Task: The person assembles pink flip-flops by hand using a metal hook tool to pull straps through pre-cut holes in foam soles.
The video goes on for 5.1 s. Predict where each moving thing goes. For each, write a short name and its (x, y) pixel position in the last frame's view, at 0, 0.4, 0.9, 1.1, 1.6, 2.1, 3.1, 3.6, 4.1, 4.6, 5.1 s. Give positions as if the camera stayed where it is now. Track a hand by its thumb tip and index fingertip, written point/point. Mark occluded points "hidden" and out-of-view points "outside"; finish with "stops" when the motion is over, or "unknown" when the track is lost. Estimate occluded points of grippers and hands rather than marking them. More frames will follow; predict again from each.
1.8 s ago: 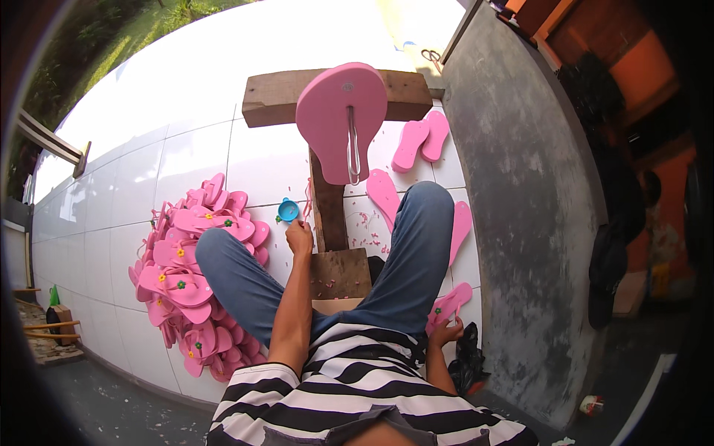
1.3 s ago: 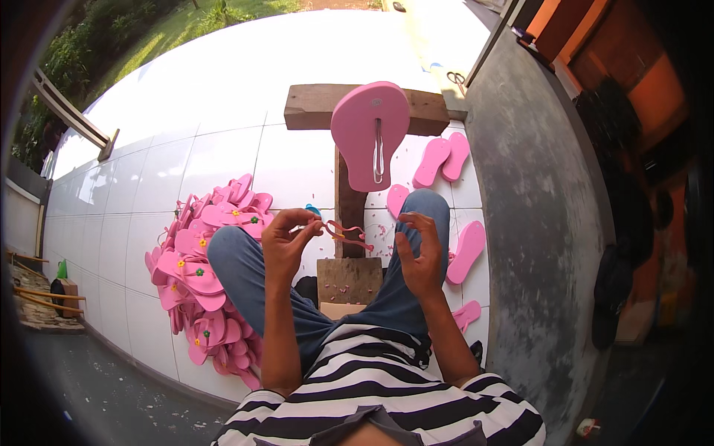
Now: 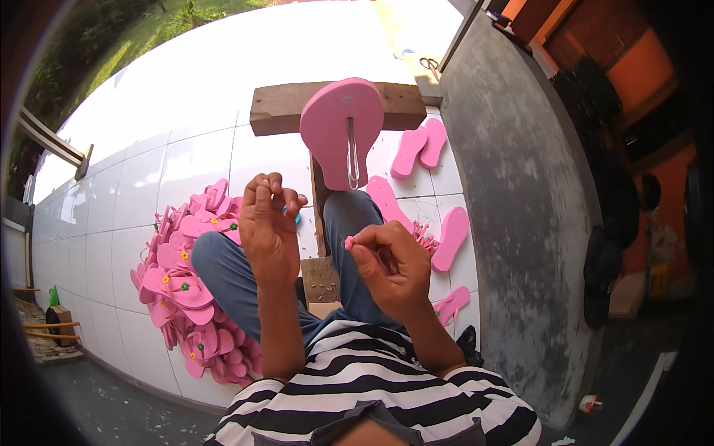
pink foam sole (yellow-flower flip-flop): (341, 132) (341, 132) (344, 132) (342, 131) (341, 134) (351, 158) (374, 240) (345, 221) (354, 211) (346, 208) (353, 241)
pink strap with yellow flower: (355, 243) (367, 186) (360, 190) (356, 181) (355, 169) (367, 205) (380, 277) (344, 270) (354, 259) (333, 252) (330, 281)
left hand: (260, 191)/(269, 189) (270, 134)/(275, 120) (339, 98)/(337, 94) (342, 109)/(336, 92) (344, 110)/(340, 93) (347, 139)/(341, 124) (377, 244)/(365, 222) (323, 227)/(302, 201) (320, 218)/(291, 197) (314, 219)/(284, 195) (294, 255)/(269, 238)
right hand: (351, 248)/(356, 235) (358, 190)/(361, 181) (354, 193)/(356, 186) (353, 182)/(349, 173) (355, 176)/(355, 165) (373, 154)/(372, 125) (392, 262)/(402, 248) (366, 274)/(365, 268) (378, 270)/(353, 269) (355, 266)/(346, 252) (359, 261)/(347, 241)

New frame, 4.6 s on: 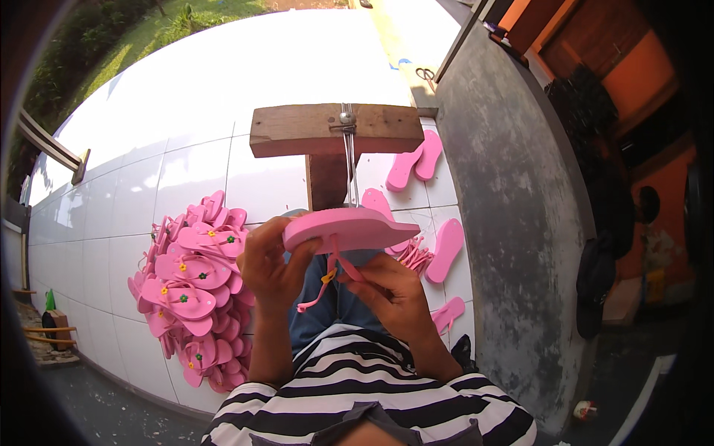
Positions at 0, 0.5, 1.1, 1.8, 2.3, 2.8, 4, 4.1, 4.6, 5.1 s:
pink foam sole (yellow-flower flip-flop): (346, 230) (352, 260) (372, 251) (376, 229) (369, 143) (366, 152) stops
pink strap with yellow flower: (332, 271) (330, 298) hidden hidden (375, 235) (358, 229) (373, 224) (373, 224) (357, 238) (352, 237)
left hand: (315, 241)/(287, 219) (297, 276)/(272, 259) (352, 266)/(332, 252) (351, 233)/(332, 212) (341, 136)/(325, 123) (350, 239)/(347, 234) (265, 214)/(277, 219) (276, 223)/(281, 234) (322, 235)/(315, 251) (353, 236)/(345, 235)
right hand: (354, 285)/(345, 271) (358, 280)/(346, 258) (367, 267)/(369, 243) (365, 245)/(389, 205) (358, 155)/(408, 113) (361, 247)/(361, 235) (464, 218)/(450, 214) (461, 220)/(447, 217) (427, 256)/(403, 247) (359, 243)/(351, 233)

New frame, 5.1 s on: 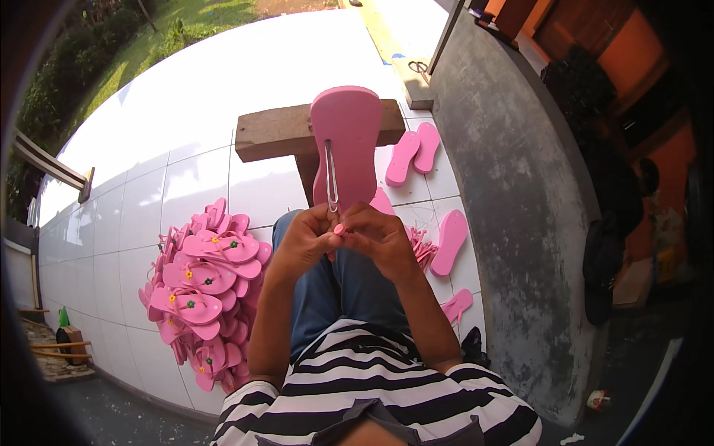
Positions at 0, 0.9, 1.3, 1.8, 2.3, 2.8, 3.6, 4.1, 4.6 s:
pink foam sole (yellow-flower flip-flop): (346, 145) (344, 146) (344, 147) (350, 158) (356, 179) (353, 211) (332, 279) (326, 252) (327, 236)
pink strap with yellow flower: (339, 234) (345, 232) (347, 230) (348, 230) (352, 255) (339, 295) (361, 322) (353, 312) (340, 276)
left hand: (340, 233)/(335, 233) (321, 129)/(318, 122) (323, 121)/(320, 120) (332, 139)/(327, 134) (344, 157)/(364, 154) (350, 173)/(362, 173) (341, 247)/(329, 236) (310, 218)/(313, 213) (352, 251)/(325, 231)
right hand: (346, 239)/(338, 230) (346, 223)/(343, 220) (344, 194)/(344, 198) (342, 191)/(339, 189) (352, 174)/(352, 127) (346, 187)/(345, 164) (326, 279)/(338, 277) (337, 269)/(343, 262) (354, 235)/(356, 210)

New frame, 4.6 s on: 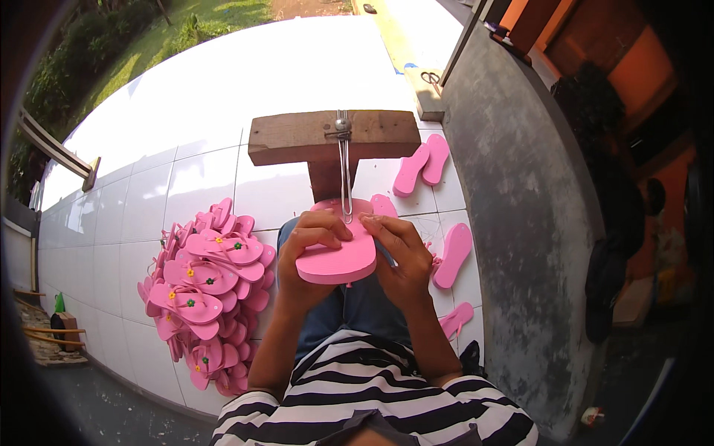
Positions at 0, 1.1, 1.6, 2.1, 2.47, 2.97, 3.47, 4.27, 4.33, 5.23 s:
pink foam sole (yellow-flower flip-flop): (337, 245) (326, 149) (327, 158) (331, 153) (331, 154) (328, 158) stops
pink strap with yellow flower: (348, 287) (333, 236) (332, 243) (338, 231) (329, 238) (332, 238) (337, 240) (371, 224) (367, 225) (338, 230)
left hand: (361, 261)/(336, 241) (340, 138)/(297, 116) (329, 216)/(316, 177) (338, 187)/(331, 168) (332, 167)/(333, 162) (335, 219)/(323, 207) (363, 287)/(369, 272) (356, 249)/(355, 237) (346, 242)/(341, 227) (340, 138)/(330, 124)
right hand: (363, 245)/(367, 221) (356, 165)/(363, 161) (340, 293)/(338, 286) (349, 277)/(345, 269) (332, 288)/(325, 283) (330, 272)/(329, 270) (358, 299)/(359, 291) (373, 222)/(369, 214) (376, 219)/(366, 218) (371, 220)/(345, 237)

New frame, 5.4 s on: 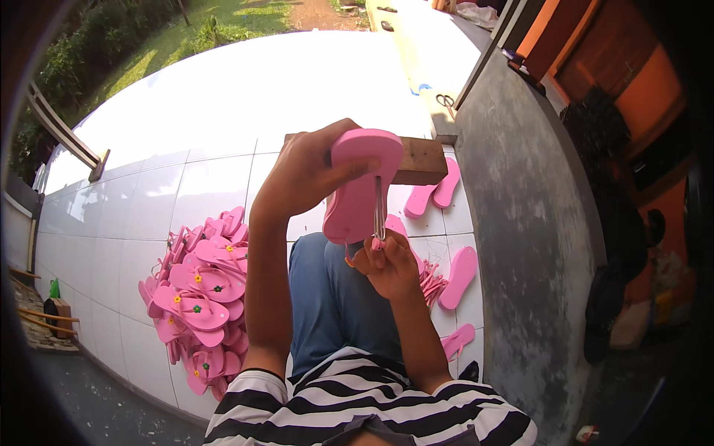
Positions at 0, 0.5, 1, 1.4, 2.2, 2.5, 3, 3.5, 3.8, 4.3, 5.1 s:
pink foam sole (yellow-flower flip-flop): (360, 184) (363, 185) (364, 207) (367, 218) (352, 351) (361, 317) (378, 305) (361, 290) (307, 275) (314, 257) (334, 293)
pink strap with yellow flower: (359, 254) (368, 258) (377, 242) (384, 270) (385, 405) (407, 359) (395, 293) (365, 278) (314, 283) (309, 255) (334, 276)
pink flip-flop with green flower: (456, 341) (456, 341) (456, 341) (456, 341) (456, 341) (456, 341) (447, 344) (493, 300) (367, 314) (344, 292) (327, 268)
left hand: (374, 163)/(364, 149) (372, 162)/(363, 147) (366, 215)/(365, 191) (368, 209)/(363, 195) (342, 299)/(336, 285) (314, 279)/(316, 270) (345, 341)/(347, 323) (344, 335)/(344, 305) (311, 319)/(302, 291) (295, 296)/(319, 279) (303, 312)/(320, 300)
right hand: (396, 239)/(374, 256) (394, 233)/(375, 251) (391, 234)/(376, 246) (385, 206)/(364, 187) (358, 329)/(367, 283) (415, 295)/(420, 278) (419, 353)/(453, 350) (450, 331)/(484, 319) (390, 368)/(395, 342) (353, 351)/(361, 309) (326, 316)/(366, 266)

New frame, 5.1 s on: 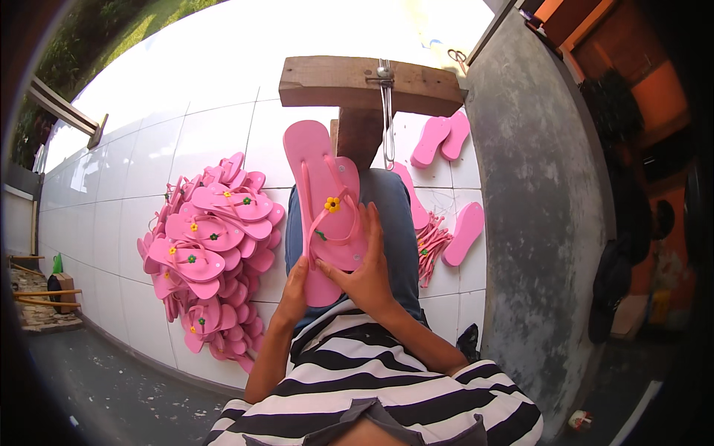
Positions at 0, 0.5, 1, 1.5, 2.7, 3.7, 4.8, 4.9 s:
pink foam sole (yellow-flower flip-flop): (332, 232) (311, 216) (199, 221) (195, 236) stops
pink strap with yellow flower: (331, 206) (302, 201) (186, 197) (183, 229) stops
pink flip-flop with green flower: (324, 197) (296, 189) (194, 212) (191, 239) stops
plain pink foam sole: (409, 195) (409, 195) (409, 195) (408, 191) (372, 194) (374, 105) stops
plain pink foam sole: (463, 233) (463, 233) (463, 233) (463, 233) (463, 233) (463, 233) (428, 192) (374, 206)
left hand: (300, 259)/(319, 247) (293, 256)/(296, 236) (204, 246)/(210, 233) (197, 267)/(191, 268) (364, 215)/(348, 192) (378, 100)/(332, 53) (299, 173)/(280, 122) (363, 225)/(324, 174)
right hand: (324, 263)/(369, 208) (311, 264)/(342, 215) (364, 238)/(375, 218) (404, 212)/(423, 200) (390, 207)/(404, 185) (395, 120)/(436, 109) (398, 240)/(437, 218) (365, 252)/(411, 217)

